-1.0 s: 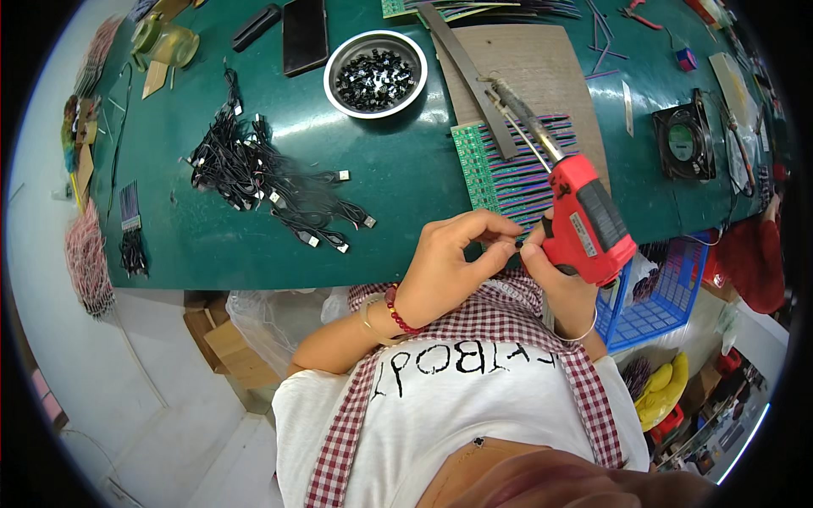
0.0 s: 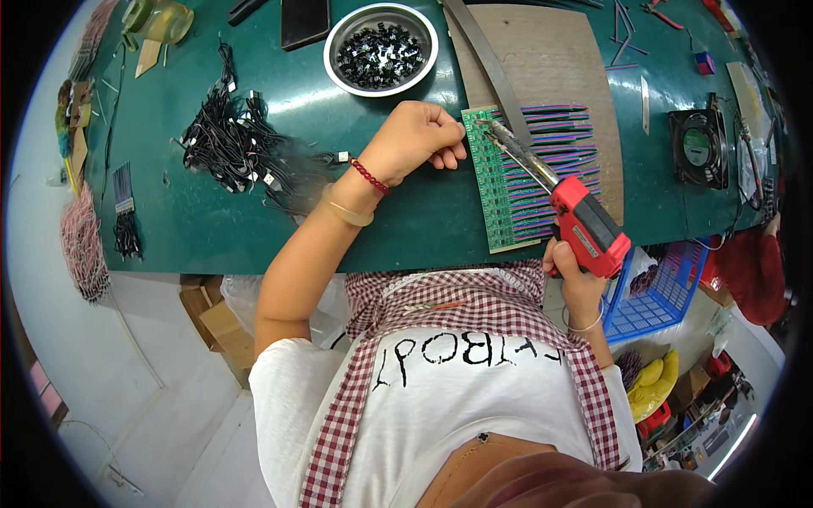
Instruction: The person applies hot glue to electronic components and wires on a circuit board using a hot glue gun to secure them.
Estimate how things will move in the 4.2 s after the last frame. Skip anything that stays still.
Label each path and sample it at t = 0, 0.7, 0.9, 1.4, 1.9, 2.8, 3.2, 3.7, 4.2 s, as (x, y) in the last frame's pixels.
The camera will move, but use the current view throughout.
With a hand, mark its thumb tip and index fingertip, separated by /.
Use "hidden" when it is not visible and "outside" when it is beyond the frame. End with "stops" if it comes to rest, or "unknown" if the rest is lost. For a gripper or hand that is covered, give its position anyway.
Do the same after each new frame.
red soldering gun: (584, 224) (579, 225) (578, 220) (597, 227) (599, 230) (633, 216) (646, 215) (595, 206) (584, 205)
left hand: (463, 130)/(459, 140) (461, 129)/(458, 138) (461, 128)/(456, 137) (459, 131)/(458, 138) (456, 129)/(451, 141) (403, 59)/(391, 54) (395, 51)/(389, 47) (530, 233)/(521, 226) (518, 239)/(516, 230)
right hand: (554, 243)/(553, 235) (552, 242)/(552, 255) (552, 239)/(551, 252) (565, 244)/(567, 226) (566, 247)/(570, 222) (603, 229)/(599, 203) (610, 229)/(611, 201) (533, 238)/(558, 195) (529, 241)/(546, 200)

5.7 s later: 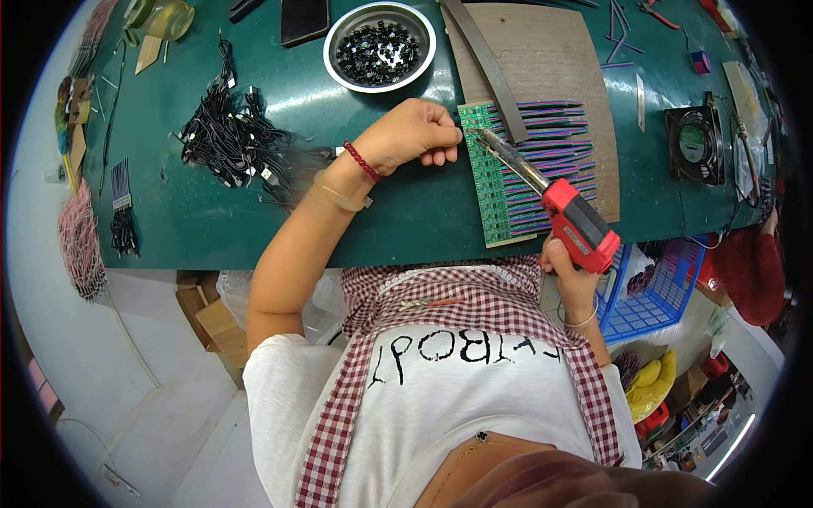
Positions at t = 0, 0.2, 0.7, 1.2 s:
red soldering gun: (575, 222) (577, 229) (575, 229) (592, 230)
right hand: (551, 240)/(552, 243) (550, 247)/(554, 239) (547, 247)/(550, 237) (562, 246)/(564, 224)

